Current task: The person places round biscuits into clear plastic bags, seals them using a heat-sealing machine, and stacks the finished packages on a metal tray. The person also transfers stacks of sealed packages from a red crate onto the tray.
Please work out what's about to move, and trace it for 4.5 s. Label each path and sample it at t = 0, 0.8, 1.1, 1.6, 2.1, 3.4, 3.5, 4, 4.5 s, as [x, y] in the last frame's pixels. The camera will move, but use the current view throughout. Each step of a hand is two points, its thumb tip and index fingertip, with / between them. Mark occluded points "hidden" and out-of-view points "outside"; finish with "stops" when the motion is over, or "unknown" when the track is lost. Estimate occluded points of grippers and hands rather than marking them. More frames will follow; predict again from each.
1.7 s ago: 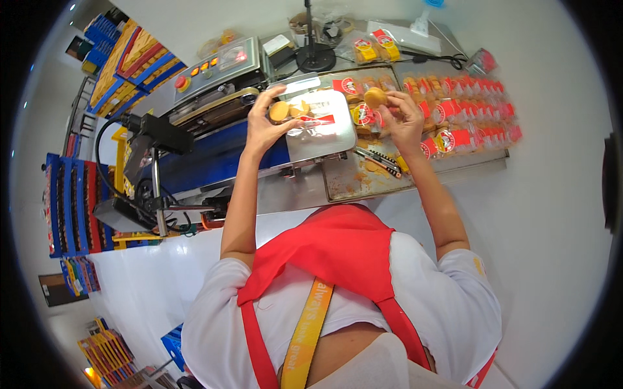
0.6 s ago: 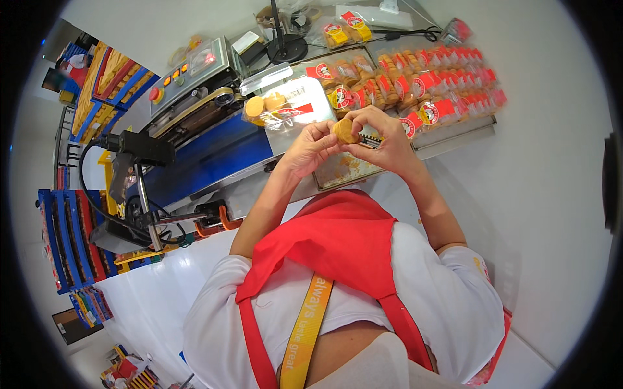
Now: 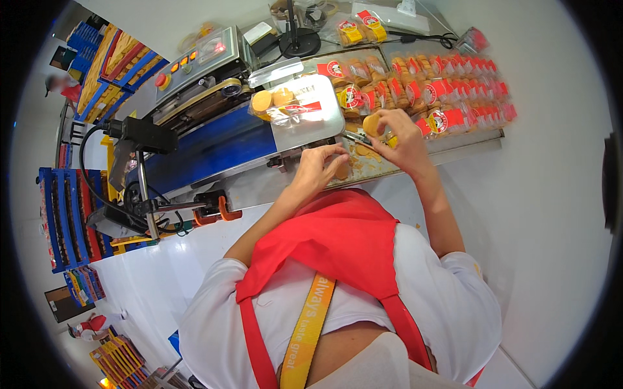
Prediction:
round golden biscuit: [373, 124] [344, 154] [340, 162] [342, 157] [344, 162] [339, 167] stops
knife with peach and black handle: [360, 140] [354, 143] [360, 136] [357, 156] [361, 166] [357, 169] [351, 175] stops
left hand: [345, 155]/[343, 148] [338, 157]/[340, 150] [335, 166]/[336, 160] [338, 160]/[338, 157] [341, 165]/[340, 161] [335, 169]/[334, 166] stops
right hand: [375, 138]/[384, 128] [368, 148]/[369, 143] [369, 144]/[373, 138] [374, 162]/[376, 151] [370, 178]/[371, 170] [365, 180]/[368, 174] [363, 183]/[365, 178] stops

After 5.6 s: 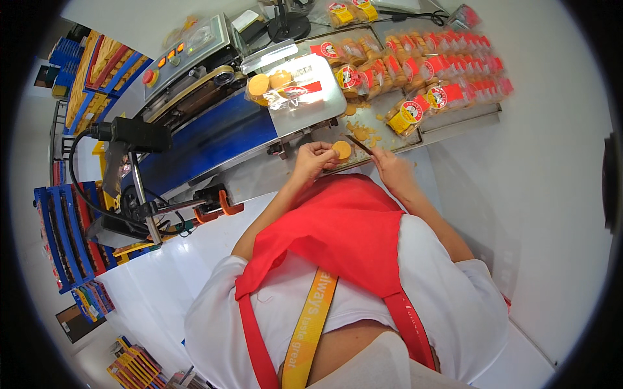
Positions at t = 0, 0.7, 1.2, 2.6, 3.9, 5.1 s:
clear biscuit bag with red and yellow label: [281, 89] [281, 89] [281, 89] [263, 71] [285, 73] [290, 76]
left hand: [336, 151]/[336, 149] [335, 157]/[334, 154] [336, 149]/[335, 138] [250, 73]/[241, 57] [265, 65]/[264, 62] [270, 65]/[271, 57]
right hand: [370, 162]/[372, 156] [374, 154]/[373, 148] [354, 129]/[351, 120] [287, 77]/[319, 25] [297, 49]/[299, 49] [309, 48]/[307, 47]

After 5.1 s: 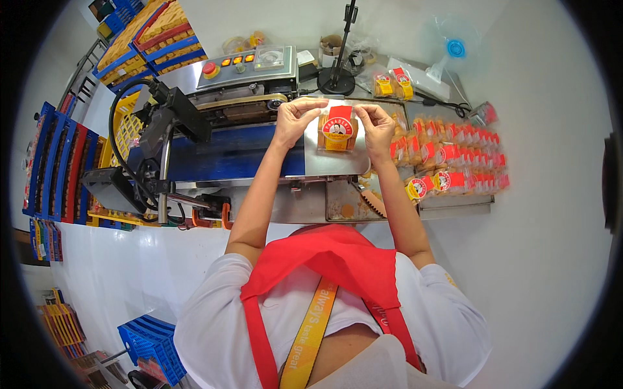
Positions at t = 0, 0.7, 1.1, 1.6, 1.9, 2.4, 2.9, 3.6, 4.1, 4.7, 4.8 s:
clear biscuit bag with red and yellow label: [338, 127] [329, 121] [326, 123] [289, 128] [266, 134] [215, 145] stops
clear biscuit bag with red and yellow label: [418, 188] [418, 188] [418, 188] [418, 188] [418, 188] [415, 190] [419, 174] [389, 151] [353, 146] [344, 148] [343, 150]
round golden biscuit: hidden hidden hidden hidden hidden hidden hidden [381, 140] [352, 131] [344, 137] [341, 139]
left hand: [323, 110]/[326, 104] [313, 100]/[312, 95] [312, 102]/[313, 100] [296, 139]/[289, 119] [290, 138]/[282, 121] [319, 160]/[325, 145] [398, 208]/[401, 161] [379, 151]/[394, 143] [346, 151]/[346, 121] [340, 153]/[338, 126] [339, 154]/[336, 128]
right hand: [359, 109]/[357, 108] [341, 99]/[345, 96] [335, 106]/[340, 104] [291, 112]/[293, 105] [319, 104]/[317, 96] [432, 177]/[439, 176] [417, 159]/[423, 163] [403, 135]/[407, 136] [374, 140]/[370, 138] [355, 141]/[349, 134] [353, 141]/[348, 136]

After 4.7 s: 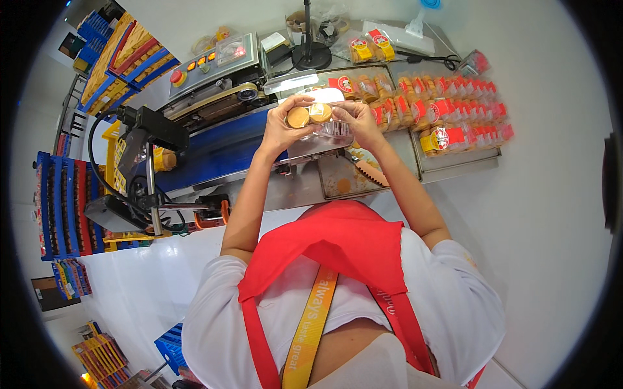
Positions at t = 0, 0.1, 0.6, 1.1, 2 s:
clear biscuit bag with red and yellow label: [318, 124] [318, 126] [317, 126] [314, 126] [305, 112]
round golden biscuit: [320, 112] [318, 114] [318, 114] [316, 119] [376, 113]
left hand: [319, 129]/[312, 102] [319, 131]/[310, 104] [319, 130]/[311, 105] [313, 131]/[305, 103] [294, 106]/[281, 91]
right hand: [332, 113]/[326, 107] [330, 114]/[325, 109] [329, 113]/[328, 113] [328, 118]/[326, 117] [387, 115]/[385, 113]

